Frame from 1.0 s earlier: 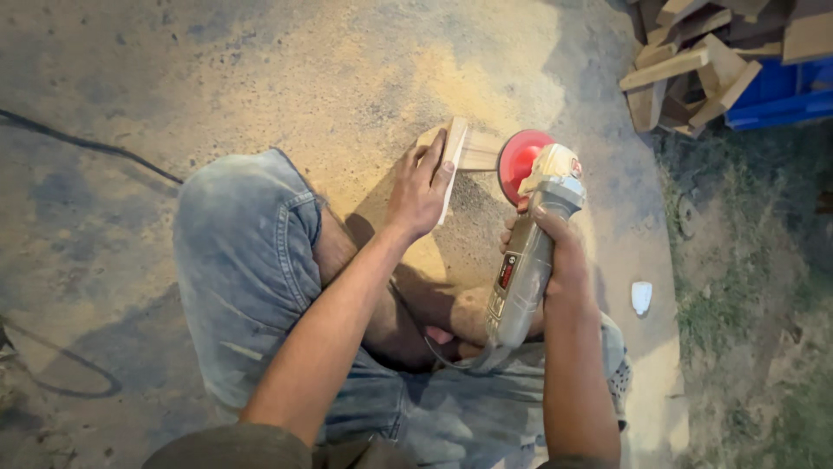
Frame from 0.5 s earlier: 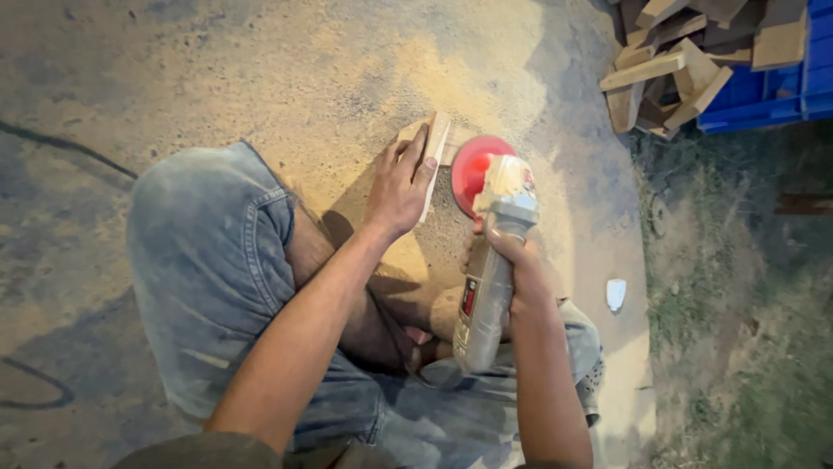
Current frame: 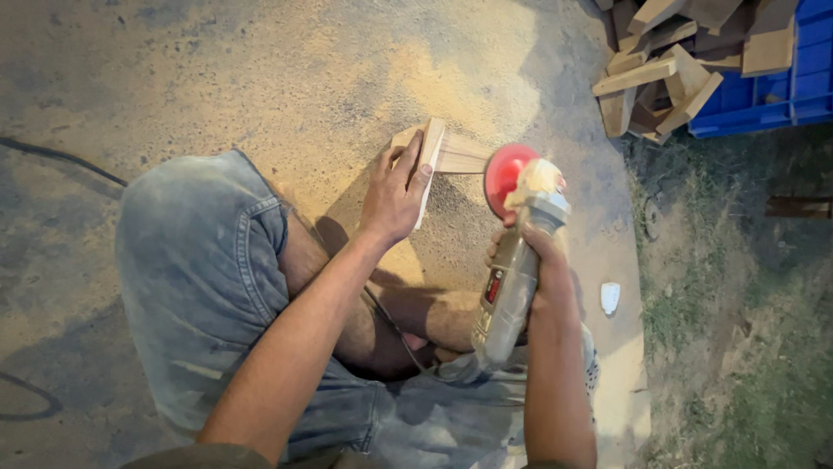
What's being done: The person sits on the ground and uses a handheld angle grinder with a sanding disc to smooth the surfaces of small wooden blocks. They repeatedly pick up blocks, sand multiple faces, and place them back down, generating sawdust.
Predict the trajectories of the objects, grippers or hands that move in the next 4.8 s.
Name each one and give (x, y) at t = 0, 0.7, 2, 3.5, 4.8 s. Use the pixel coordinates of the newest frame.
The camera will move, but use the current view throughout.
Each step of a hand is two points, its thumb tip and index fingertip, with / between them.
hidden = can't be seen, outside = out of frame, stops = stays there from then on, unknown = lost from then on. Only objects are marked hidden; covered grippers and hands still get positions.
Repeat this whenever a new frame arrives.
grey angle grinder with red sanding disc: (523, 250) (530, 260) (542, 267) (495, 254) (504, 244)
T-shaped wooden piece: (433, 156) (433, 156) (422, 147) (447, 143) (447, 144)
left hand: (427, 167)/(416, 134) (426, 166)/(416, 134) (409, 195)/(409, 118) (410, 181)/(421, 151) (409, 181)/(423, 151)
right hand: (523, 229)/(511, 222) (539, 241)/(521, 234) (549, 260)/(534, 245) (489, 242)/(479, 233) (503, 234)/(490, 225)

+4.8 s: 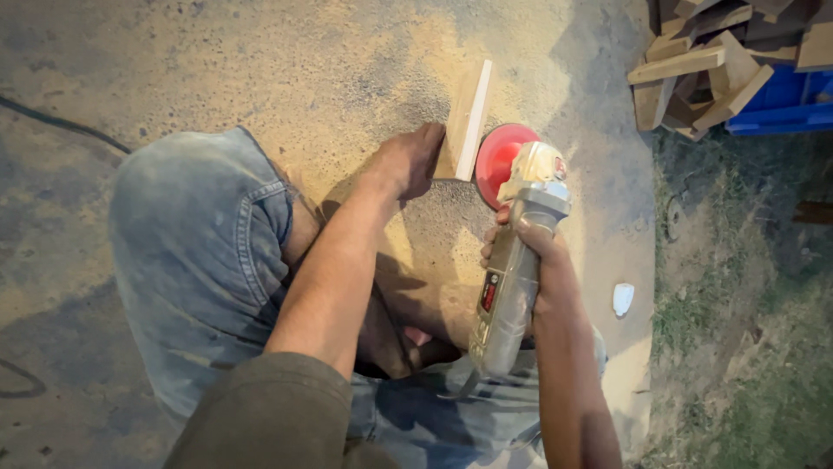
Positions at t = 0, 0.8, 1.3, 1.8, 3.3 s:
grey angle grinder with red sanding disc: (521, 241) (524, 245) (554, 288) (552, 270) (536, 256)
T-shaped wooden piece: (466, 128) (472, 129) (474, 143) (473, 142) (448, 144)
left hand: (422, 164)/(439, 133) (421, 160)/(441, 132) (425, 164)/(443, 127) (422, 165)/(440, 132) (438, 168)/(457, 100)
right hand: (521, 230)/(507, 219) (526, 236)/(511, 226) (564, 274)/(545, 266) (560, 259)/(541, 248) (541, 254)/(526, 229)

